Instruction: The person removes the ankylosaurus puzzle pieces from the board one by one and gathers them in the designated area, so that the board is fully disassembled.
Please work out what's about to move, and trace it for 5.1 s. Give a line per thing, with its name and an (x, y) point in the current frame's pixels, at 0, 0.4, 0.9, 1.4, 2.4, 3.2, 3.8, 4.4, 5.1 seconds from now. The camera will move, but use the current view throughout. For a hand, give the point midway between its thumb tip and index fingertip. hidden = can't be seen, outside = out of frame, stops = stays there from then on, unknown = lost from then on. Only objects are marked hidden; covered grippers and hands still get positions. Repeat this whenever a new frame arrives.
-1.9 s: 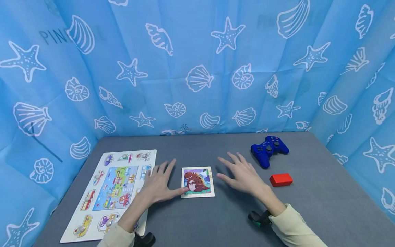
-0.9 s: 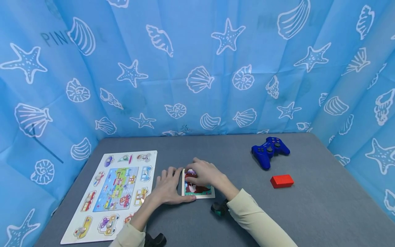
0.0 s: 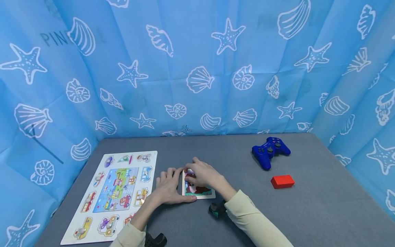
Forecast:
purple and brown corner puzzle piece: (189, 174) (190, 174) (190, 174) (191, 173) (191, 172) (191, 171) (205, 166) (214, 166) (218, 166)
right hand: (188, 176) (188, 176) (188, 175) (190, 175) (192, 174) (193, 172) (208, 166) (218, 165) (221, 166)

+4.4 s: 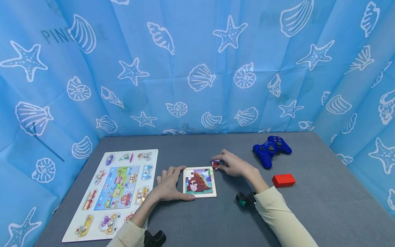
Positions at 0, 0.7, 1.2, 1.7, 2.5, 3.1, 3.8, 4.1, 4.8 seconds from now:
right hand: (219, 164) (222, 165) (222, 165) (217, 164) (202, 171) (196, 177) stops

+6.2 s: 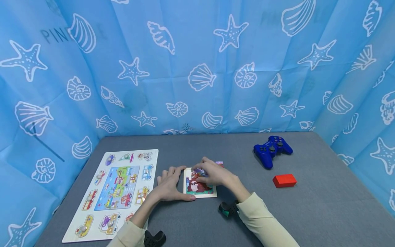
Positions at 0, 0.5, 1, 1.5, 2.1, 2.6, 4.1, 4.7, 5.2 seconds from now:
purple and brown edge puzzle piece: (200, 172) (200, 172) (200, 172) (203, 169) (218, 164) (228, 162) (231, 164) stops
right hand: (198, 175) (201, 174) (200, 174) (205, 170) (221, 164) (229, 162) (235, 165) (233, 164) (228, 163)

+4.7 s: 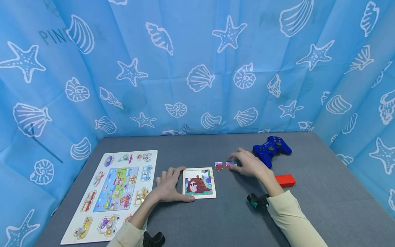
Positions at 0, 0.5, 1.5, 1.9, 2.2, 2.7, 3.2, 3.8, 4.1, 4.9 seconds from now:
right hand: (232, 164) (227, 163) (211, 174) (207, 179) (207, 180) (208, 179) (207, 176) (207, 176) (208, 175) (209, 173)

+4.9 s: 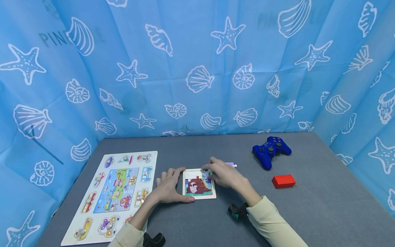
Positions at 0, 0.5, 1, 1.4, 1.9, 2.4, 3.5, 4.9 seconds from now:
green and purple corner puzzle piece: (207, 172) (214, 169) (229, 166) (237, 164) (241, 165) stops
right hand: (208, 174) (217, 169) (232, 166) (239, 163) (243, 164) (244, 164) (243, 163) (202, 172)

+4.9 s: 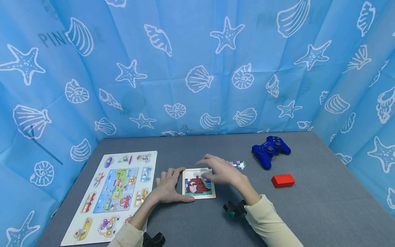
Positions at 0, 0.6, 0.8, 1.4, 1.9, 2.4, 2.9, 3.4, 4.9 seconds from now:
dinosaur face puzzle piece: (189, 183) (189, 183) (189, 183) (189, 182) (189, 181) (189, 181) (194, 178) (204, 176) (220, 177)
right hand: (202, 172) (192, 182) (192, 183) (191, 184) (191, 184) (191, 183) (195, 180) (205, 179) (222, 176)

